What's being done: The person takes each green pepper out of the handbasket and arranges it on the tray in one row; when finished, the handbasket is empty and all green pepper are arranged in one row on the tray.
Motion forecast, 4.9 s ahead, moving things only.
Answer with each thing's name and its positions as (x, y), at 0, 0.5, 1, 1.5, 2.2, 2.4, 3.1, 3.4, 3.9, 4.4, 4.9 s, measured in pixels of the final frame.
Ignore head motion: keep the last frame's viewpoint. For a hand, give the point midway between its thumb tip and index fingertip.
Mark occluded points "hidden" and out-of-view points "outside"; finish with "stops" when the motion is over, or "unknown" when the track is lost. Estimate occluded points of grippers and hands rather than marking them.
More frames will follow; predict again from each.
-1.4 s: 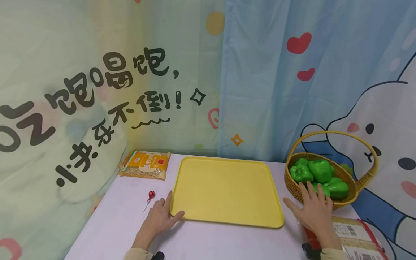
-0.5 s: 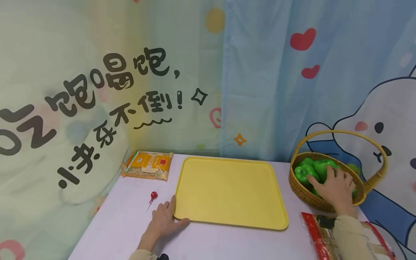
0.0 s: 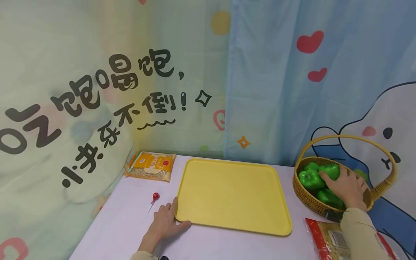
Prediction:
green bell pepper: (330, 172) (333, 171) (318, 167) (270, 178) (236, 182) (228, 181) (196, 177) (187, 177) stops
right hand: (332, 167) (339, 165) (324, 163) (276, 174) (241, 178) (233, 177) (200, 173) (192, 173) (190, 173) (192, 173) (226, 169)

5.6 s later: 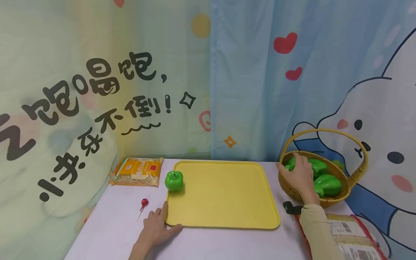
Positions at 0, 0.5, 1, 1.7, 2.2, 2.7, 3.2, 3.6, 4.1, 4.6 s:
green bell pepper: (292, 167) (293, 169) (292, 169) (296, 169) (279, 167) (239, 176) (220, 179) (215, 180) (206, 181) (196, 179)
right hand: (289, 157) (296, 164) (294, 164) (303, 161) (286, 159) (246, 165) (226, 168) (218, 171) (210, 177) (200, 175)

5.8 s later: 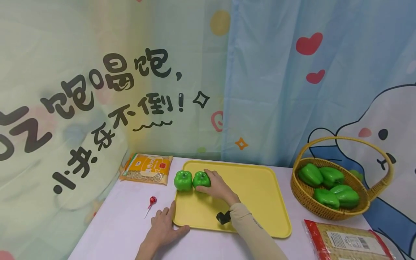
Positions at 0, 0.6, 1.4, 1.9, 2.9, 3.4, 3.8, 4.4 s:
green bell pepper: (326, 199) (326, 199) (326, 199) (326, 199) (323, 195) (323, 194) (325, 188) (300, 180)
right hand: (206, 176) (209, 176) (245, 177) (303, 175) (325, 190) (327, 189) (329, 180) (304, 173)

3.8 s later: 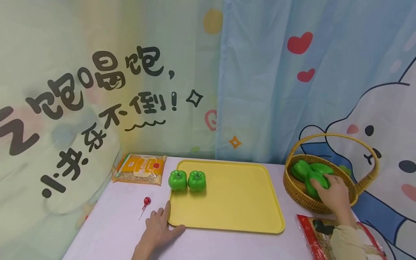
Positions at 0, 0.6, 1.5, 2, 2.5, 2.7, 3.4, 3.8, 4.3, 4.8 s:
green bell pepper: (317, 183) (293, 176) (246, 183) (235, 185) (229, 183) (225, 183) (216, 182) stops
right hand: (320, 175) (296, 169) (247, 176) (236, 178) (226, 177) (223, 178) (217, 178) stops

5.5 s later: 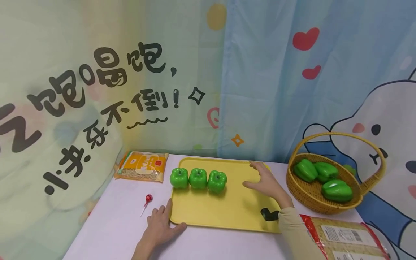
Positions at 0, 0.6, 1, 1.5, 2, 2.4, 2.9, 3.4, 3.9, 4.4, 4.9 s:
green bell pepper: (306, 170) (306, 170) (305, 168) (305, 169) (303, 170) (304, 169) (314, 166) (314, 166) (294, 171) (264, 180) (248, 187)
right hand: (251, 170) (300, 164) (305, 160) (306, 158) (306, 164) (307, 163) (318, 161) (319, 164) (301, 169) (271, 178) (256, 185)

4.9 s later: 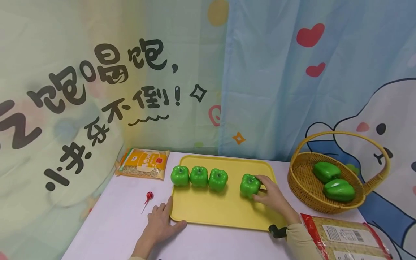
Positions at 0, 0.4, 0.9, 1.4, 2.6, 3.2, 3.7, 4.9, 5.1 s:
green bell pepper: (250, 186) (243, 184) (237, 181) stops
right hand: (257, 183) (250, 183) (245, 180) (244, 179) (286, 174) (333, 178) (346, 181) (342, 186) (340, 185)

